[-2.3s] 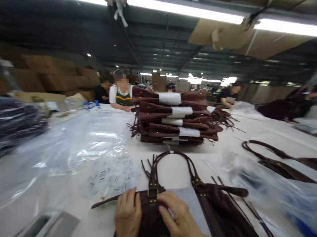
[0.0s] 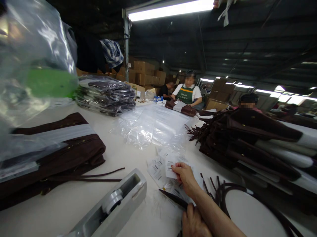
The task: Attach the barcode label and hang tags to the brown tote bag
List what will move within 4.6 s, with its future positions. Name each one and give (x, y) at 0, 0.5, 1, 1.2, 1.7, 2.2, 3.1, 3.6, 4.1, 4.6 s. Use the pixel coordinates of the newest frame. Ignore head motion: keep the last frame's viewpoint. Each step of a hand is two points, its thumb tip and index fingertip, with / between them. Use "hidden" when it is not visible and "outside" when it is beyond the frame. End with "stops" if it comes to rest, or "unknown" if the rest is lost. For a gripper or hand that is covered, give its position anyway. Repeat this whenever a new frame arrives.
translucent printed label: (172, 168) (196, 186) (213, 230) (211, 228) (210, 231) (218, 226) hidden hidden hidden hidden
right hand: (173, 165)/(175, 168) (198, 184)/(189, 177) (219, 230)/(201, 221) (214, 231)/(202, 226) (186, 194)/(186, 199) (190, 188)/(188, 192) (210, 169)/(208, 173) (230, 192)/(232, 200) outside outside

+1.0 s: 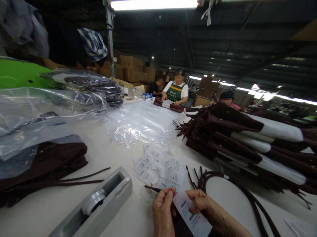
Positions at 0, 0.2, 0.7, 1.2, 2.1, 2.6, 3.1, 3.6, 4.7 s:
translucent printed label: (191, 214) (190, 213) (189, 215) (196, 210) hidden hidden hidden hidden outside
left hand: (170, 188)/(175, 191) (171, 188)/(175, 193) (176, 190)/(180, 198) (159, 189)/(161, 184) (153, 191)/(157, 192) (154, 190)/(157, 191) (194, 210)/(198, 208) (197, 214)/(207, 209) (196, 209)/(199, 212)
right hand: (195, 213)/(181, 208) (192, 215)/(181, 212) (169, 186)/(169, 191) (173, 180)/(172, 184) (192, 161)/(190, 164) (206, 179)/(208, 186) outside outside outside

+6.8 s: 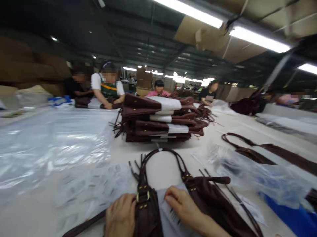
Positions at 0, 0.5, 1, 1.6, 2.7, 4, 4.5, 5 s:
translucent printed label: (175, 215) (173, 224) (175, 227) (175, 227) (176, 228) (152, 232) (150, 229) (146, 228)
left hand: (130, 207)/(136, 203) (131, 204)/(136, 206) (131, 206)/(137, 202) (127, 208)/(131, 208) (122, 207)/(126, 207) (142, 209)/(144, 196) (144, 207)/(148, 212) (144, 209)/(149, 214)
right hand: (167, 200)/(165, 205) (164, 201)/(164, 208) (166, 201)/(166, 208) (165, 201)/(165, 208) (166, 201)/(166, 208) (148, 207)/(146, 207) (149, 197)/(150, 202) (147, 200)/(148, 207)

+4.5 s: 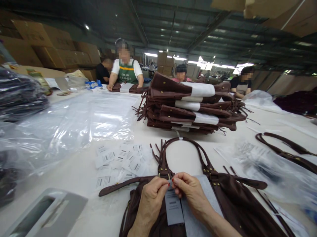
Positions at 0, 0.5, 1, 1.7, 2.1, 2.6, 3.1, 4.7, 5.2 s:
white barcode hang tag with string: hidden hidden hidden hidden hidden hidden (316, 235) (285, 214) (292, 218)
left hand: (167, 184)/(171, 189) (167, 186)/(172, 192) (166, 185)/(170, 193) (165, 186)/(169, 192) (164, 186)/(168, 194) (164, 187)/(168, 195) (166, 184)/(169, 189) unknown
right hand: (173, 177)/(173, 182) (172, 179)/(172, 186) (169, 180)/(169, 186) (170, 181)/(170, 185) (170, 183)/(171, 186) (170, 186)/(171, 190) (171, 232)/(171, 192) (284, 215)/(282, 207) (285, 214)/(288, 216)

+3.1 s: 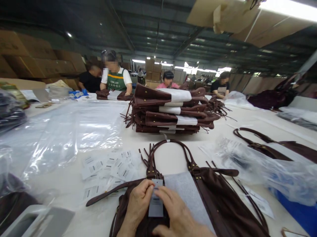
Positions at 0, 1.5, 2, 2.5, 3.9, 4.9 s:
translucent printed label: (156, 199) hidden hidden hidden (146, 221) (146, 222)
white barcode hang tag with string: (259, 202) (254, 194) (258, 196) (254, 206) (175, 202) (169, 207)
right hand: (157, 227)/(156, 191) (253, 196)/(252, 189) (253, 195)/(256, 196) (242, 200)/(226, 185) (168, 195)/(165, 183) (157, 195)/(150, 191)

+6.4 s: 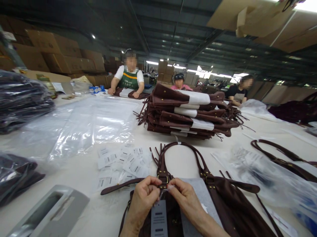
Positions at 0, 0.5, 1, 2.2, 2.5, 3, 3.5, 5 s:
white barcode hang tag with string: (201, 209) (201, 208) (200, 206) (198, 209) (200, 210) (196, 207) (194, 206) (189, 198)
left hand: (158, 187)/(160, 185) (158, 182)/(160, 178) (157, 184)/(161, 178) (158, 184)/(161, 179) (159, 183)/(161, 179) (155, 185)/(161, 176) (154, 184)/(161, 177) (149, 181)/(154, 177)
right hand: (169, 185)/(168, 192) (173, 177)/(170, 178) (167, 178)/(167, 183) (169, 183)/(167, 187) (170, 183)/(170, 188) (166, 182)/(163, 183) (164, 183)/(160, 181) (158, 175)/(155, 180)

